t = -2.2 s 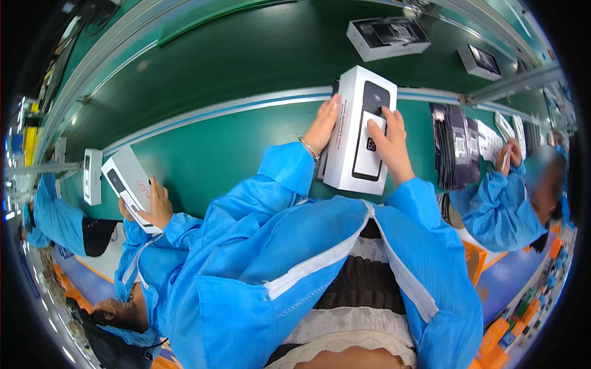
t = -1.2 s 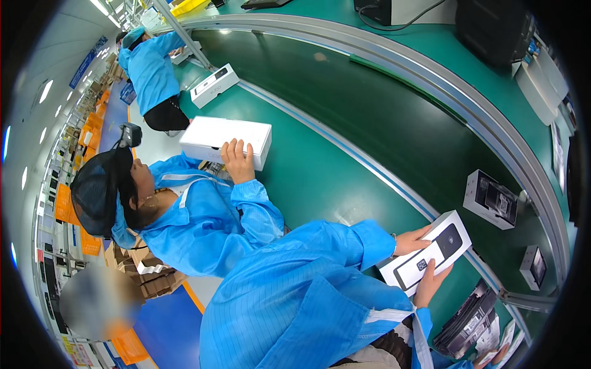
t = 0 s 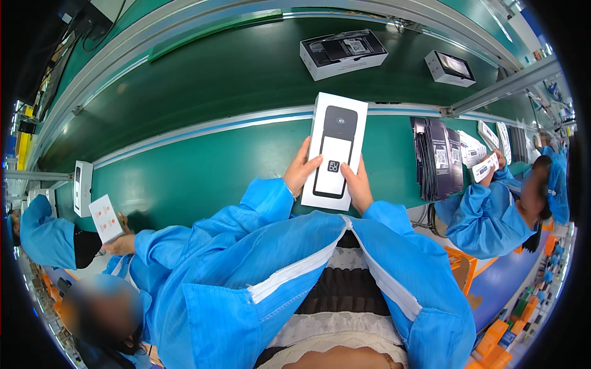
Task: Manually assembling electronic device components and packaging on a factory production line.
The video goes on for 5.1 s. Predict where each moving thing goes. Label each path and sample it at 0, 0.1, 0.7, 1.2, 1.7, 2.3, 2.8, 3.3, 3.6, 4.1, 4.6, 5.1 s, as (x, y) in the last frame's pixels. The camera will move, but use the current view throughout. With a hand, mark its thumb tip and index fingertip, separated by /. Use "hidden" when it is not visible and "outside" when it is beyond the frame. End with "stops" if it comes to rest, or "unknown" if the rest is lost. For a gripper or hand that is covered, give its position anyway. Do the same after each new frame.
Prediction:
white product box with device picture: (334, 152) (336, 152) (314, 148) (310, 159) (221, 90) (234, 70) (106, 191) stops
left hand: (322, 157)/(315, 139) (326, 169)/(305, 137) (288, 181)/(271, 110) (275, 173)/(261, 129) (196, 116)/(203, 111) (225, 100)/(217, 91) (274, 128)/(264, 111) (279, 127)/(274, 111) (282, 127)/(276, 111) (283, 126)/(279, 111) (285, 126)/(281, 112) (293, 125)/(287, 113)
right hand: (342, 165)/(349, 148) (344, 171)/(353, 148) (340, 183)/(363, 134) (345, 174)/(363, 128) (360, 180)/(371, 164) (362, 180)/(374, 166) (364, 179)/(375, 164) (363, 177)/(375, 163) stops

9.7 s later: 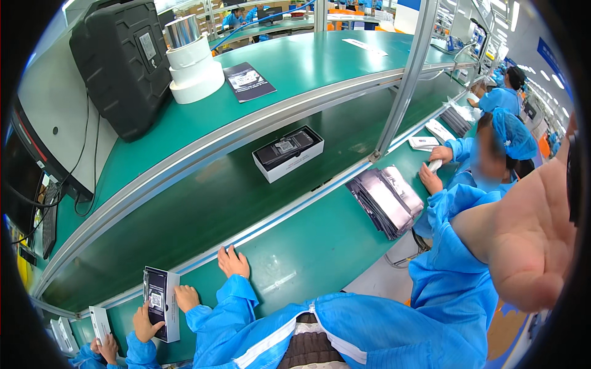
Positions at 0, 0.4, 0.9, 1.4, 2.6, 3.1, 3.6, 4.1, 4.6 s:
white box lid with device picture: (290, 160) (290, 160) (290, 160) (283, 168) (296, 245) stops
black box tray holding a device: (287, 148) (287, 148) (287, 148) (280, 160) (295, 244) stops

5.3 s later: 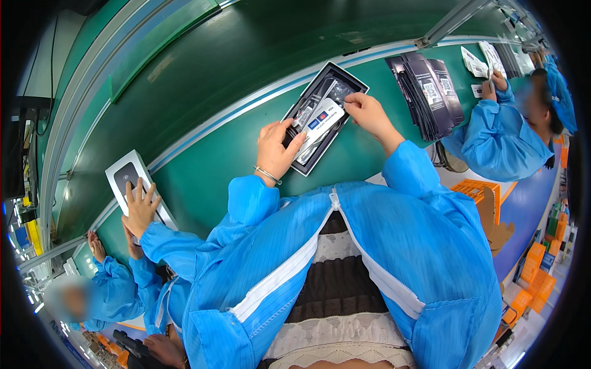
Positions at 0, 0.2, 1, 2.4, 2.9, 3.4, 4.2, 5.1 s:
dark QR-code leaflet with white cards: (313, 119) (316, 117) (315, 116) (278, 102) (311, 112) (319, 113) (317, 127) (324, 107)
left hand: (304, 138)/(292, 122) (310, 152)/(297, 122) (300, 150)/(292, 118) (277, 129)/(277, 111) (313, 137)/(304, 114) (314, 129)/(295, 100) (306, 115)/(306, 93) (331, 135)/(317, 86)
right hand: (345, 106)/(344, 103) (344, 110)/(345, 107) (339, 110)/(338, 111) (348, 105)/(330, 91) (363, 119)/(346, 102) (361, 115)/(358, 92) (349, 106)/(348, 85) (359, 102)/(370, 90)

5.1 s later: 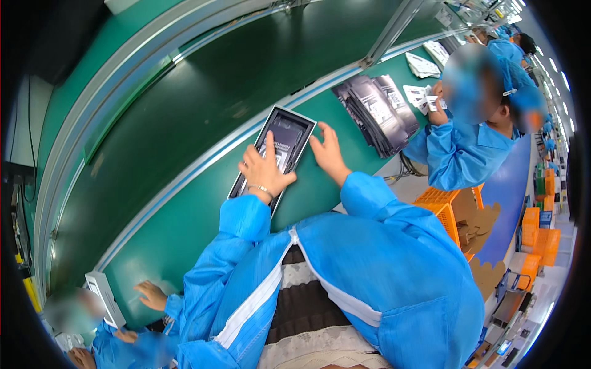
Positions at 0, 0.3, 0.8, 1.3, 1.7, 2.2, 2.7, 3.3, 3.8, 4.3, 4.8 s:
white box lid with device picture: (274, 159) (277, 157) (268, 168) (269, 169) (271, 167) (295, 147) (315, 130) (314, 135) (305, 145) (305, 144) (284, 148)
black box tray holding a device: (274, 157) (258, 145) (287, 161) (252, 183) (250, 181) (254, 173) (226, 174) (245, 165) (251, 169) (274, 159) (259, 173)
dark QR-code leaflet with white cards: (277, 152) hidden hidden hidden hidden hidden hidden (238, 153) (248, 170) (279, 159) hidden
left hand: (289, 177)/(267, 133) (266, 156)/(251, 137) (247, 168)/(269, 155) (255, 173)/(266, 157) (255, 172)/(265, 153) (239, 175)/(251, 160) (197, 177)/(218, 161) (257, 160)/(225, 144) (237, 179)/(229, 156) (279, 172)/(263, 149) (260, 155)/(253, 144)
right hand: (311, 139)/(320, 124) (301, 147)/(310, 132) (268, 160)/(277, 132) (275, 161)/(279, 133) (280, 156)/(284, 128) (309, 130)/(299, 115) (348, 110)/(323, 110) (341, 110)/(320, 113) (318, 122)/(304, 125) (304, 132)/(322, 113) (301, 153)/(310, 122)

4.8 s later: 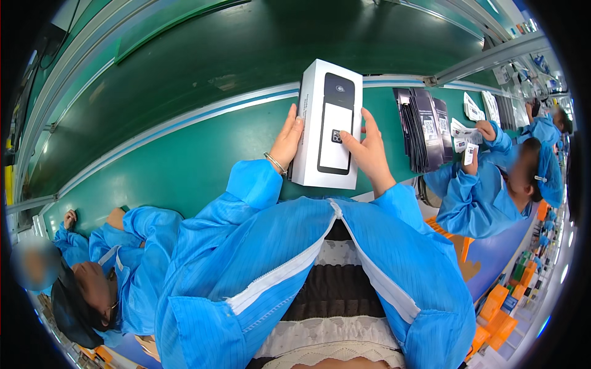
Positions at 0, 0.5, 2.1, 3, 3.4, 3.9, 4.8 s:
white box lid with device picture: (330, 125) (323, 127) (329, 132) (275, 147) (204, 68) (195, 50) (194, 51)
left hand: (301, 120)/(296, 107) (316, 133)/(297, 109) (316, 165)/(283, 121) (255, 158)/(222, 106) (182, 104)/(181, 101) (190, 75)/(179, 74) (261, 138)/(252, 122)
right hand: (343, 137)/(362, 111) (338, 139)/(361, 116) (347, 141)/(341, 122) (326, 144)/(337, 97) (353, 159)/(363, 141) (348, 162)/(357, 145) (346, 159)/(354, 142)

